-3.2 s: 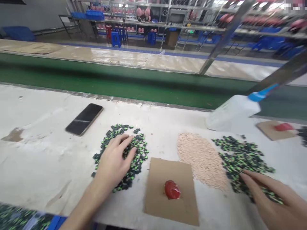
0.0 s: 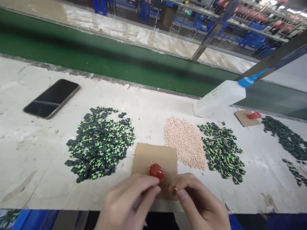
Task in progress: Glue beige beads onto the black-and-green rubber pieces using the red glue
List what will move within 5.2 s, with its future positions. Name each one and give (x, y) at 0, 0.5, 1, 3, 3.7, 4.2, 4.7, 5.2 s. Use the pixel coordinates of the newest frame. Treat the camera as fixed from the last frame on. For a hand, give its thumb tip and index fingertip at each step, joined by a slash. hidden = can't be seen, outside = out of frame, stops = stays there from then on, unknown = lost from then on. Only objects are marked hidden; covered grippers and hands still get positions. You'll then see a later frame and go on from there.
beige bead: hidden (165, 179) (171, 182) hidden hidden hidden hidden hidden
black-and-green rubber piece: hidden hidden hidden hidden (115, 150) (151, 176) hidden hidden
beige bead: hidden hidden hidden hidden hidden (203, 176) (188, 178) (177, 180)
left hand: (151, 185)/(161, 189) (138, 174)/(144, 174) (138, 180)/(145, 178) (111, 141)/(118, 141) (117, 145)/(115, 149) (148, 175)/(157, 180) (168, 190)/(184, 197) (163, 192)/(176, 200)

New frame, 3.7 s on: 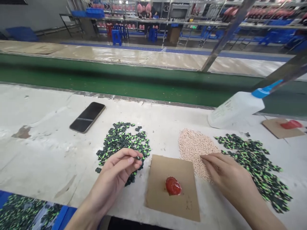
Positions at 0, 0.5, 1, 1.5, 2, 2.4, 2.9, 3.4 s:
black-and-green rubber piece: (138, 158) (169, 184) hidden hidden hidden (161, 188) (180, 200) (188, 209)
beige bead: hidden (222, 190) (207, 192) (196, 194) (186, 195) (184, 194) (197, 204) (194, 210)
left hand: (140, 155)/(138, 158) (166, 183)/(175, 188) (186, 200)/(203, 208) (182, 202)/(195, 212) (157, 192)/(167, 187) (157, 189)/(164, 186) (176, 203)/(181, 196) (182, 206)/(185, 206)
right hand: (204, 158)/(199, 162) (226, 184)/(215, 184) (207, 205)/(212, 203) unknown

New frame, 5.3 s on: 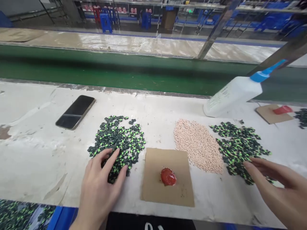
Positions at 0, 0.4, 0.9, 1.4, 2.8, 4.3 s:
black-and-green rubber piece: hidden hidden (115, 152) (154, 174) hidden (178, 202)
beige bead: hidden hidden hidden (205, 187) hidden (184, 201)
left hand: (121, 162)/(120, 149) (120, 158)/(121, 154) (116, 151)/(116, 151) (156, 173)/(160, 172) (171, 198)/(176, 204) (182, 202)/(177, 200)
right hand: (242, 163)/(244, 163) (222, 151)/(216, 149) (203, 151)/(197, 152) (207, 182)/(208, 184) unknown

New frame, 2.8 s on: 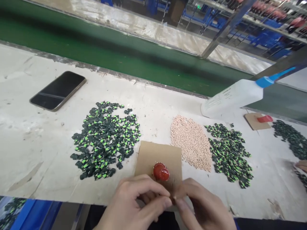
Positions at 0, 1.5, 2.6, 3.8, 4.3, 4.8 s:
beige bead: hidden hidden hidden (208, 156) (194, 171) (178, 190)
left hand: (166, 196)/(171, 202) (180, 202)/(174, 199) (117, 145)/(121, 139) (130, 150)/(132, 154) (177, 185)/(192, 185) (175, 187)/(175, 204)

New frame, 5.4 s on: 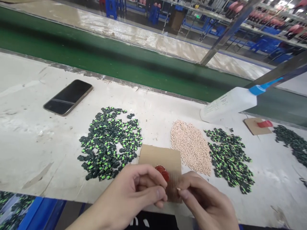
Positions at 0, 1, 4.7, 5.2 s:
beige bead: (178, 189) (170, 181) hidden hidden
black-and-green rubber piece: hidden hidden (134, 162) (156, 171)
left hand: (174, 194)/(166, 194) (145, 177)/(146, 170) (129, 159)/(129, 165) (163, 172)/(163, 172)
right hand: (177, 187)/(178, 197) (173, 184)/(168, 185) (206, 158)/(195, 158) (204, 156)/(204, 156)

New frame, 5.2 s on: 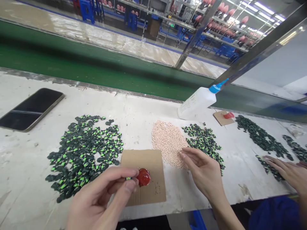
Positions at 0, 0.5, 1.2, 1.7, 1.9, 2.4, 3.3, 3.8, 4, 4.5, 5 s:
black-and-green rubber piece: (129, 178) hidden hidden hidden hidden (136, 193) (136, 193) (152, 202) (153, 204) (153, 207) (189, 168)
beige bead: hidden hidden hidden hidden (155, 205) (157, 187) (156, 189) (159, 202) (158, 202) (155, 206) hidden
left hand: (135, 178)/(135, 178) (164, 196)/(181, 197) (152, 205)/(163, 206) unknown
right hand: (181, 154)/(181, 153) (174, 193)/(182, 182) (162, 206)/(160, 209) (156, 205)/(154, 206) (153, 205)/(151, 208) (161, 188)/(156, 192) (159, 189)/(154, 193) (161, 203)/(157, 206) (160, 203)/(156, 209) (156, 203)/(154, 215) (189, 170)/(188, 169)

